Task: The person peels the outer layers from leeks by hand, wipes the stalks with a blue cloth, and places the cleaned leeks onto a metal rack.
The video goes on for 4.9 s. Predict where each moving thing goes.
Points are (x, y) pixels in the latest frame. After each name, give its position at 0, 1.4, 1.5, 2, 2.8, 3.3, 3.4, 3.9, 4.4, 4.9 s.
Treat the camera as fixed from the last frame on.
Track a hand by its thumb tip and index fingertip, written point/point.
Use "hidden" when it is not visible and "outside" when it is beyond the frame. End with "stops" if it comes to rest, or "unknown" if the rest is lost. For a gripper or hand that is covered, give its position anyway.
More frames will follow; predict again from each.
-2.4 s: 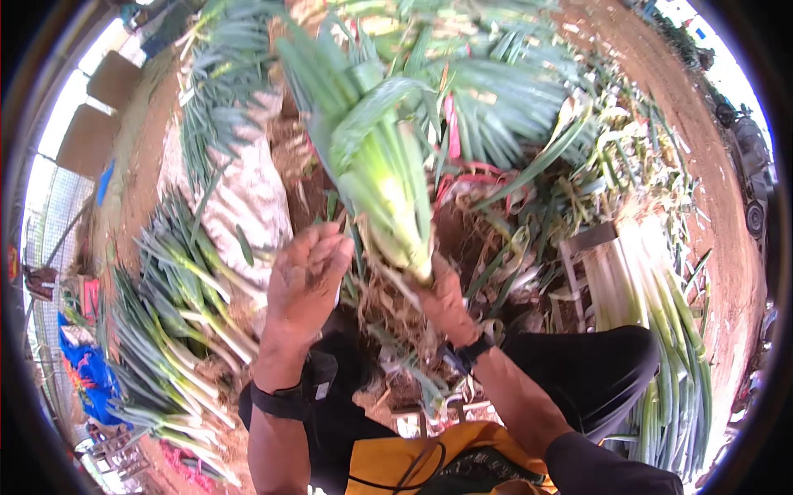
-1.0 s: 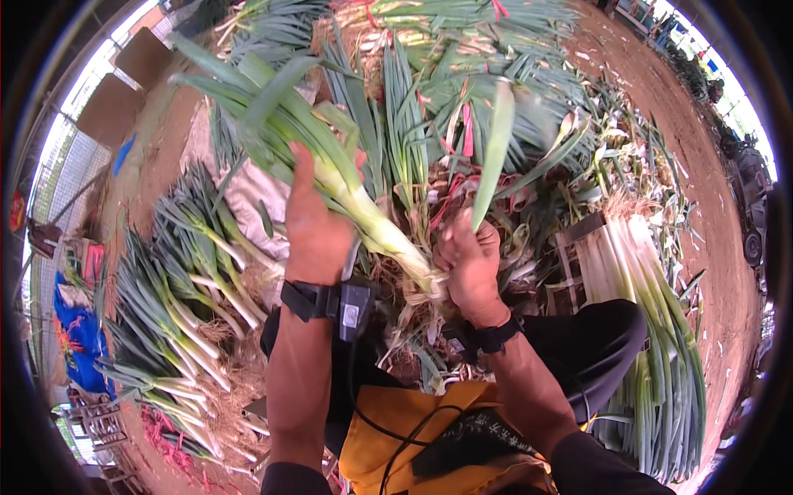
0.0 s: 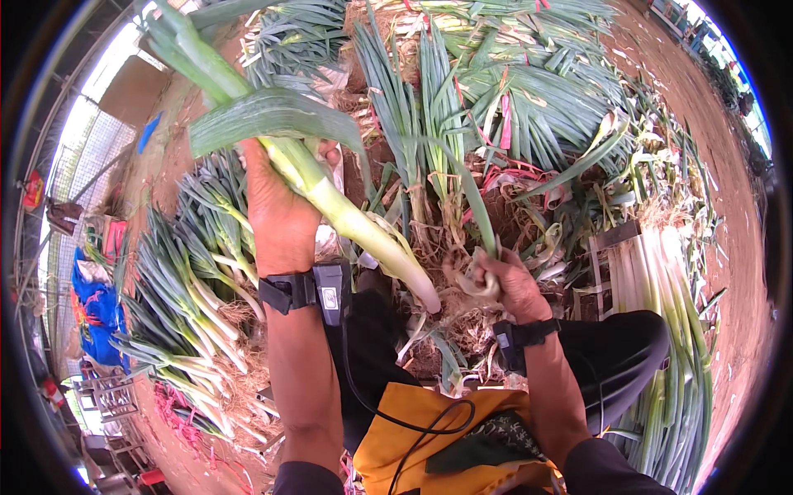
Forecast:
large leek: (295, 161) (371, 149) (395, 157) (449, 174) (490, 186) (455, 187) (457, 187) (453, 200) (369, 167) (288, 175)
bunch of outer leek leaves: (486, 241) (462, 244) (464, 232) (496, 196) (528, 196) (511, 199) (516, 202) (506, 214) (525, 238) (464, 261)
left hand: (240, 134)/(290, 122) (327, 114)/(370, 111) (360, 120)/(393, 122) (440, 147)/(440, 144) (483, 181)/(460, 155) (459, 186)/(450, 178) (456, 182)/(449, 176) (448, 178)/(445, 163) (326, 129)/(362, 133) (220, 137)/(255, 133)
right hand: (480, 260)/(477, 262) (444, 276)/(446, 248) (447, 257)/(448, 236) (459, 207)/(458, 185) (503, 204)/(502, 190) (485, 211)/(488, 202) (491, 210)/(493, 203) (475, 227)/(484, 211) (525, 229)/(518, 230) (464, 302)/(476, 293)

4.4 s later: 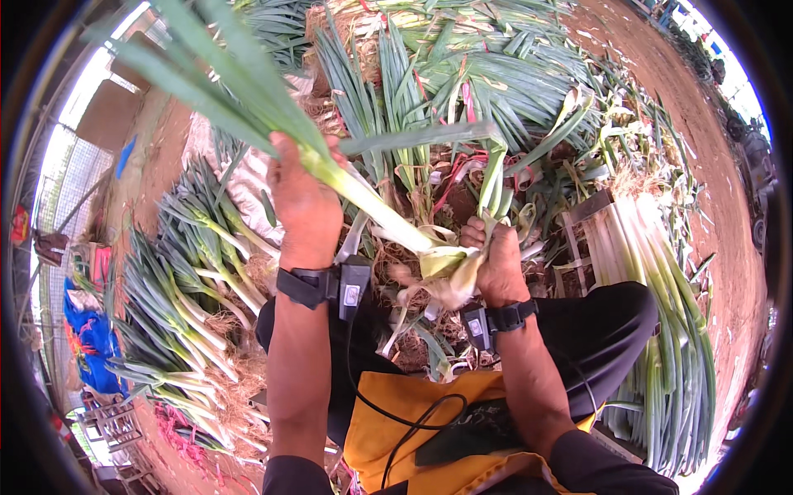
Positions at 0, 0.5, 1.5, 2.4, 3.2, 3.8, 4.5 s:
large leek: (320, 163) (248, 179) (261, 173) (305, 167) (243, 186) (227, 202) (256, 187)
bunch of outer leek leaves: (487, 217) (434, 249) (621, 78) hidden hidden hidden hidden
thin pale strip of leek skin: hidden hidden hidden (429, 203) (456, 215) (534, 269) (469, 208)
left hand: (277, 133)/(311, 134) (184, 151)/(215, 144) (196, 136)/(231, 130) (237, 119)/(283, 119) (154, 162)/(195, 156) (134, 195)/(171, 180) (186, 157)/(215, 145)
right hand: (485, 208)/(478, 210) (438, 289)/(450, 279) (655, 119)/(660, 104) (431, 230)/(425, 240) (442, 254)/(445, 251) (531, 264)/(528, 273) (465, 256)/(480, 200)

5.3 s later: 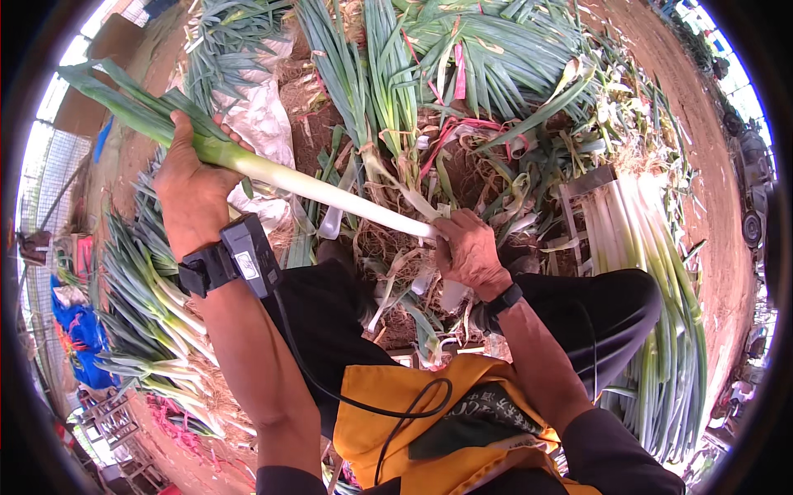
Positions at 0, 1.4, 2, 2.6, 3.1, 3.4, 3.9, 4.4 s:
large leek: (235, 158) (212, 171) (225, 166) (187, 161) (205, 159) (206, 162) (209, 168) (209, 177)
left hand: (180, 115)/(203, 118) (144, 133)/(189, 127) (175, 136)/(184, 134) (157, 146)/(161, 136) (155, 146)/(164, 133) (151, 139)/(161, 134) (171, 152)/(170, 151) (151, 148)/(160, 146)
right hand: (448, 245)/(440, 228) (459, 227)/(471, 189) (460, 227)/(468, 212) (453, 232)/(469, 226) (456, 236)/(465, 225) (456, 235)/(460, 219) (462, 230)/(466, 225) (514, 215)/(514, 204)

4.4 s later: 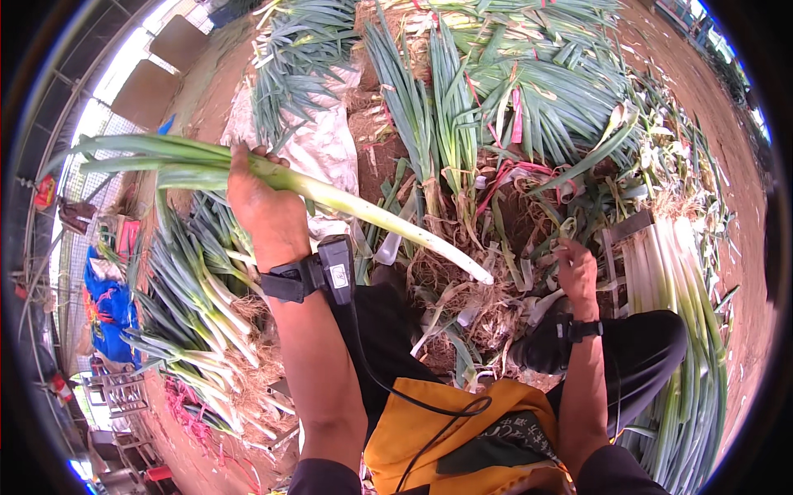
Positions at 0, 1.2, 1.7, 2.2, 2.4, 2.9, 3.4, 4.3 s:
large leek: (295, 182) (337, 98) (355, 86) (372, 76) (379, 72) (536, 197) (583, 194) (575, 215)
left hand: (242, 145)/(251, 145) (330, 80)/(334, 78) unknown
right hand: (562, 253)/(562, 242) (462, 355)/(456, 343) (548, 313)/(548, 298) (550, 202)/(549, 180) (500, 205)/(497, 176) (520, 216)/(520, 211) (545, 220)/(544, 217) (541, 221)/(539, 229)

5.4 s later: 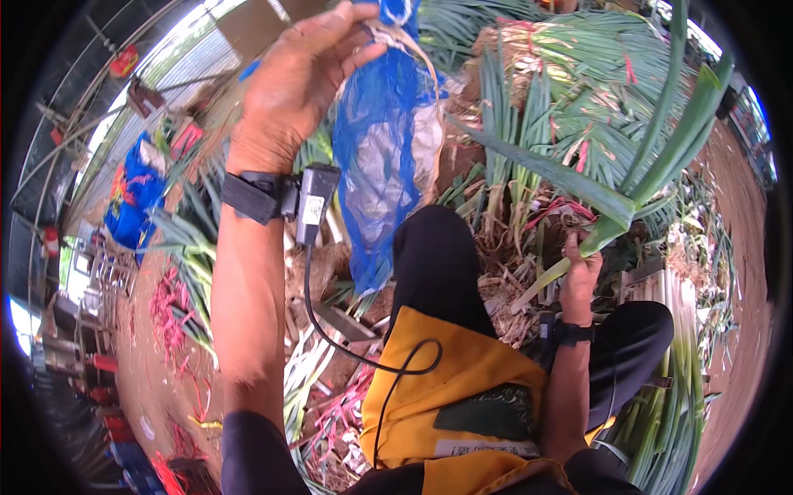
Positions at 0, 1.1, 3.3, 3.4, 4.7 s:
large leek: (601, 235) (533, 130) (453, 117) (454, 117) (503, 135)
blue mesh cloth: (375, 155) (592, 179) (526, 289) (533, 284) (559, 305)
left hand: (347, 13)/(380, 13) (566, 170)/(577, 164) (434, 75)/(438, 101) (436, 76)/(439, 102) (490, 102)/(517, 119)
right hand: (571, 234)/(572, 229) (576, 204)/(577, 185) (492, 308)/(490, 301) (505, 291)/(497, 287) (529, 163)/(517, 165)

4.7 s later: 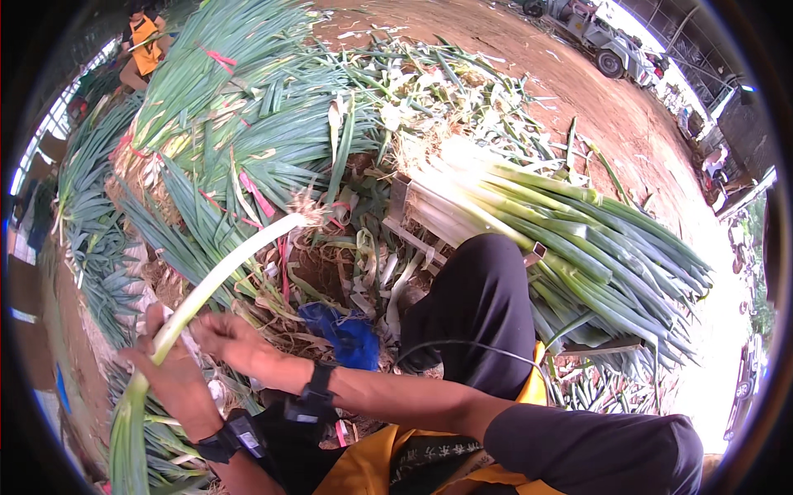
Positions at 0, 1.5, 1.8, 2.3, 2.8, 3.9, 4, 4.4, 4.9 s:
large leek: (161, 346) (557, 191) (550, 192) (547, 195) (549, 191) (527, 190) stops
left hand: (123, 351)/(149, 320) (352, 259)/(362, 269) (445, 200)/(446, 198) (471, 190)/(466, 166) (468, 184)/(453, 164) (481, 185)/(454, 162) (447, 186)/(419, 167) (230, 274)/(215, 269) (204, 292)/(191, 284)
right hand: (192, 351)/(195, 351) (550, 194)/(538, 176) (540, 194)/(527, 181) (533, 203)/(521, 184) (545, 206)/(531, 186) (586, 212)/(573, 186) (588, 210)/(573, 183) (534, 224)/(503, 188) (291, 307)/(280, 287)

